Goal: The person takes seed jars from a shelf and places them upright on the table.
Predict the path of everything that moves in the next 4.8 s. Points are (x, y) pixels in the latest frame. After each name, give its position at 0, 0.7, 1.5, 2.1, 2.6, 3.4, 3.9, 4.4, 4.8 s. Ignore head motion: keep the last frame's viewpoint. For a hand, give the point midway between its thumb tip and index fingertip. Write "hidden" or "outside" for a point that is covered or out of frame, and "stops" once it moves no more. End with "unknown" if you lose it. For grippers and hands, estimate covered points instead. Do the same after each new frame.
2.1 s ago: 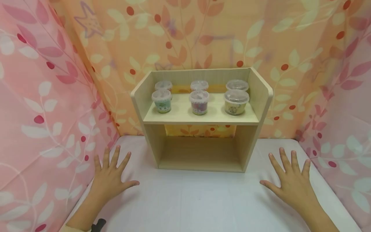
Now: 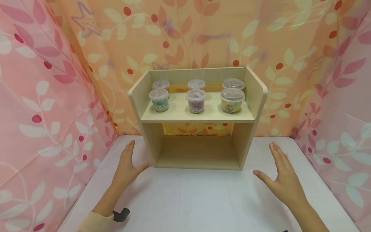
purple-label seed jar: (196, 101) (196, 101) (196, 101) (196, 101) (196, 101) (195, 101) (192, 103) (186, 121) (190, 138)
left hand: (140, 153) (146, 149) (151, 150) (152, 152) stops
right hand: (263, 160) (259, 154) (243, 142) (226, 126) (207, 109) (195, 97) (192, 96) (187, 116) (191, 136)

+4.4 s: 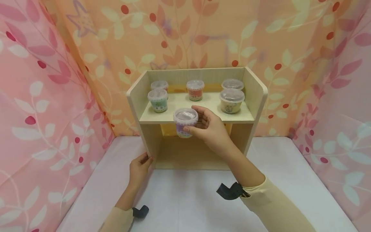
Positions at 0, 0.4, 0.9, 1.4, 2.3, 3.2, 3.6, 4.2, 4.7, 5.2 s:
purple-label seed jar: (186, 122) (190, 140) (195, 153) (196, 165) (196, 170) stops
right hand: (187, 117) (191, 137) (196, 152) (197, 163) (197, 170) (193, 161) (193, 146) (193, 103) (194, 81) (195, 79)

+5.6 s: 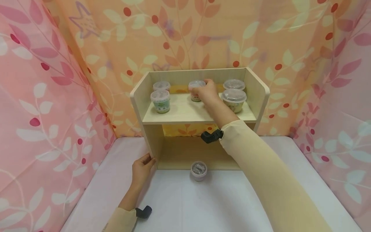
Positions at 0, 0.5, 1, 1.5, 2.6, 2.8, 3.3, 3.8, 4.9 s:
pink-label seed jar: (197, 91) (192, 92) (192, 101) (197, 121) (201, 165) (202, 170) (200, 177) (202, 184) (201, 190)
right hand: (197, 83) (192, 84) (192, 93) (197, 115) (200, 162) (200, 167) (198, 177) (200, 183) (198, 191)

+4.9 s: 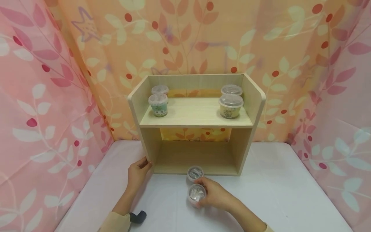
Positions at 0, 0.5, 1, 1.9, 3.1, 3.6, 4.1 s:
right hand: (194, 196) (201, 187) (191, 153) (170, 105) (158, 99) (155, 100) (154, 101)

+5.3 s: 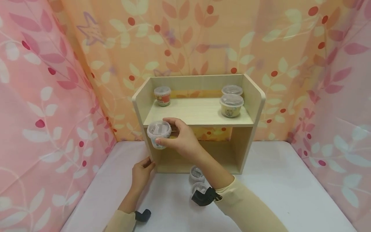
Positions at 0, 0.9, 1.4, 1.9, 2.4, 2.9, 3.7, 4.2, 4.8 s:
green-label seed jar: (159, 134) (165, 151) (169, 156) (169, 162) (167, 168) (165, 172) (168, 173) stops
right hand: (159, 130) (164, 147) (168, 152) (168, 160) (165, 167) (164, 171) (167, 173) (166, 167) (160, 156)

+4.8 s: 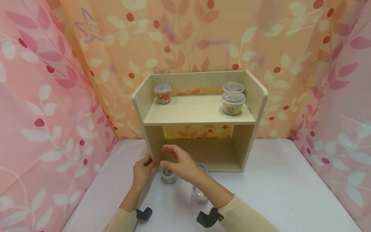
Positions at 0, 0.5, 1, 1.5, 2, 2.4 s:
right hand: (161, 155) (164, 120) (168, 92) (172, 86) (168, 86) (162, 88)

